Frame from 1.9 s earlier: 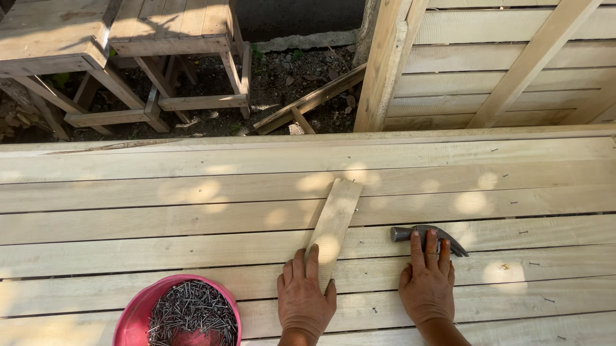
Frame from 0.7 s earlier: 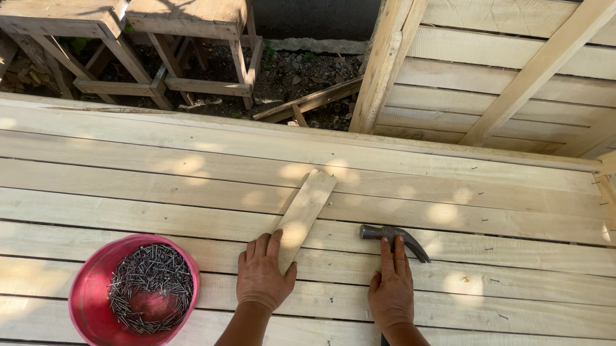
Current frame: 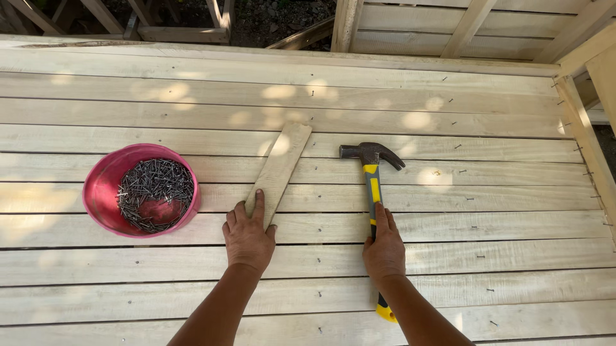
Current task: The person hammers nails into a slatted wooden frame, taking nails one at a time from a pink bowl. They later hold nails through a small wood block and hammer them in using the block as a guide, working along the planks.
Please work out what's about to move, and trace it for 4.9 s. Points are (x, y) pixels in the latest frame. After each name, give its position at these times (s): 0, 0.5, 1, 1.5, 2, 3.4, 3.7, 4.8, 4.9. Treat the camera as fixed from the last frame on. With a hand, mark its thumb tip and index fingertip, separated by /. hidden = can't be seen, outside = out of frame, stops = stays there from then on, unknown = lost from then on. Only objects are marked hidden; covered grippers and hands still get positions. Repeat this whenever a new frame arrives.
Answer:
claw hammer with yellow, grey and black handle: (377, 219) (388, 244) (388, 250) (367, 325) outside outside outside outside outside
small pale wood block: (277, 175) (272, 202) (280, 247) (282, 267) outside outside outside outside outside
left hand: (276, 227)/(258, 192) (273, 264)/(256, 223) (269, 317)/(258, 267) (282, 327)/(266, 269) outside outside outside outside outside
right hand: (371, 237)/(383, 203) (386, 256)/(387, 215) (375, 258)/(386, 231) (357, 280)/(355, 284) (362, 317)/(359, 322) (359, 331)/(361, 321) outside/(388, 341) outside outside

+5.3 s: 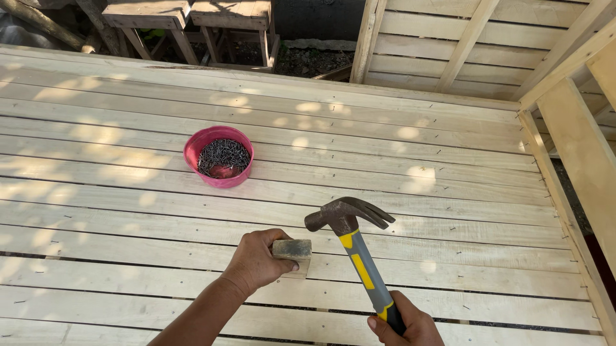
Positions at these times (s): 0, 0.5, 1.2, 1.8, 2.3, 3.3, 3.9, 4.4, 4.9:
claw hammer with yellow, grey and black handle: (372, 284) (371, 288) (343, 309) (325, 322) (338, 324) (391, 342) (375, 310) (366, 312) (368, 302)
small pale wood block: (294, 256) (300, 258) (292, 257) (308, 261) (304, 258) (280, 259) (303, 270) (293, 255) (305, 261)
left hand: (296, 266)/(292, 251) (306, 272)/(300, 253) (274, 262)/(293, 244) (292, 264)/(299, 259) (285, 263)/(297, 254) (258, 260)/(277, 250) (280, 279)/(298, 265) (270, 259)/(286, 240) (287, 267)/(296, 253)

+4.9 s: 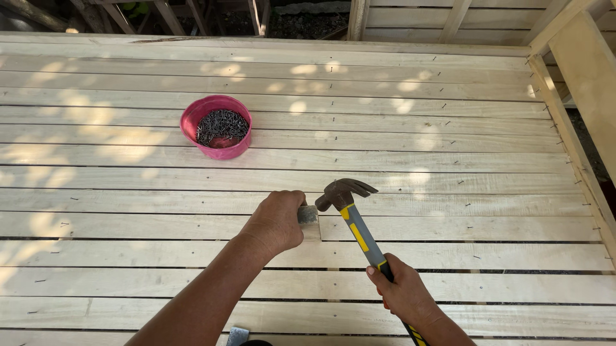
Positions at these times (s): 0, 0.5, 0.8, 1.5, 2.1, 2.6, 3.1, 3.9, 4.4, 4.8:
claw hammer with yellow, grey and black handle: (376, 259) (395, 269) (389, 270) (389, 275) (398, 233) (367, 269) (370, 276) (375, 270) (393, 265) (394, 264)
small pale wood block: (309, 222) (316, 220) (313, 223) (313, 223) (325, 237) (329, 240) (330, 244) (326, 242) (321, 240) (317, 226)
left hand: (291, 230)/(300, 216) (309, 229)/(308, 209) (307, 233)/(306, 207) (307, 234)/(304, 212) (309, 250)/(312, 238) (313, 253)/(316, 246) (315, 257)/(314, 250) (309, 255)/(310, 250) (304, 251)/(307, 247) (303, 239)/(309, 228)
right hand: (367, 267)/(376, 280) (392, 289)/(396, 288) (385, 292)/(395, 292) (385, 295)/(396, 295) (387, 219)/(384, 240) (357, 253)/(363, 275) (357, 262)/(365, 282) (358, 272)/(370, 279) (375, 268)/(387, 273) (377, 270)/(388, 274)

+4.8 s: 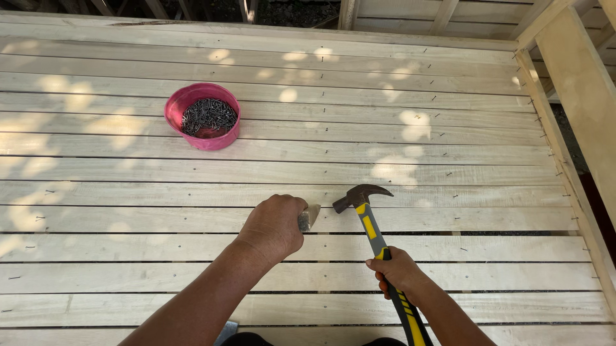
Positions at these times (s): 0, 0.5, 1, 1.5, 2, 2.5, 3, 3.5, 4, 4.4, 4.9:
claw hammer with yellow, grey and black handle: (383, 256) (382, 255) (383, 253) (379, 253) (375, 251) (375, 250) (375, 231) (375, 237) (378, 236) (380, 236) (392, 250)
small pale wood block: (308, 218) (312, 192) (299, 196) (303, 185) (303, 187) (282, 193) (295, 187) (299, 190) (306, 184) (308, 186) (311, 184)
left hand: (293, 232)/(300, 220) (298, 201)/(303, 194) (279, 204)/(291, 199) (283, 189)/(294, 179) (282, 189)/(293, 186) (265, 195)/(276, 191) (281, 190)/(286, 178) (292, 189)/(292, 179) (316, 188)/(303, 180) (314, 189)/(303, 181) (306, 196)/(300, 188)
right hand: (366, 261)/(377, 265) (366, 263)/(378, 266) (369, 263)/(379, 266) (370, 266)/(382, 264) (375, 269)/(386, 265) (375, 269)/(385, 264) (364, 252)/(377, 251) (369, 262)/(382, 254) (382, 263)/(392, 254) (379, 262)/(391, 254) (395, 275)/(404, 268)

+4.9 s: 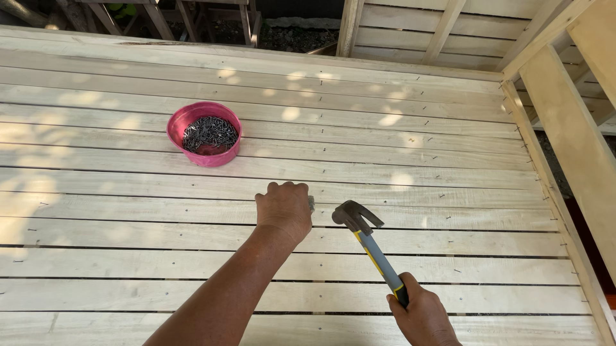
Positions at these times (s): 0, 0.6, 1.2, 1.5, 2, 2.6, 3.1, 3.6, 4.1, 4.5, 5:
claw hammer with yellow, grey and black handle: (387, 271) (382, 300) (383, 286) (375, 274) (383, 272) (386, 282) (375, 263) (373, 270) (367, 276) (374, 283) (375, 281)
small pale wood block: (310, 204) (314, 212) (317, 207) (316, 204) (312, 201) (309, 201) (312, 199) (310, 210) (302, 216) (305, 216) (297, 239)
left hand: (304, 216)/(298, 207) (320, 230)/(301, 218) (309, 223)/(301, 215) (308, 219)/(302, 213) (304, 220)/(298, 211) (304, 220)/(296, 209) (307, 220)/(298, 210) (301, 226)/(295, 217) (285, 228)/(289, 221) (285, 230)/(291, 223) (284, 252)/(288, 237)
right hand: (390, 297)/(399, 290) (381, 324)/(389, 319) (372, 306)/(381, 308) (369, 298)/(379, 300) (377, 298)/(384, 298) (371, 297)/(380, 301) (368, 286)/(376, 288) (372, 292)/(379, 289) (372, 295)/(380, 296) (380, 314)/(387, 310) (381, 313)/(389, 314)

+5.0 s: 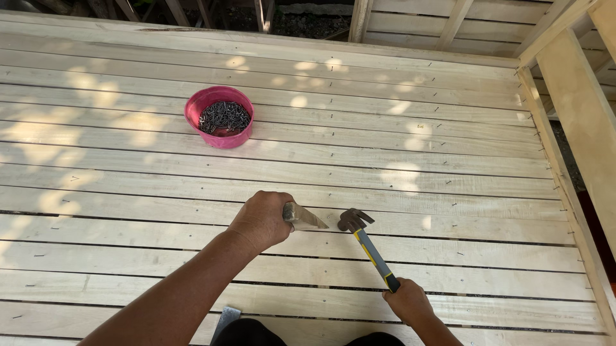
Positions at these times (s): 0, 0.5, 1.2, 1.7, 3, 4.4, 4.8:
claw hammer with yellow, grey and black handle: (379, 263) (381, 258) (367, 249) (385, 271) (373, 274) (387, 265) (379, 257)
small pale wood block: (302, 217) (303, 213) (302, 214) (308, 191) (308, 211) (296, 190) (298, 196)
left hand: (290, 228)/(294, 215) (287, 218)/(291, 208) (285, 217)/(290, 211) (293, 198)/(295, 185) (302, 210)/(298, 206) (284, 198)/(287, 187) (289, 209)/(286, 197)
right hand: (384, 293)/(391, 296) (372, 279)/(386, 285) (352, 259)/(367, 265) (388, 295)/(399, 299) (381, 299)/(390, 301) (381, 289)/(391, 290) (376, 277)/(387, 277)

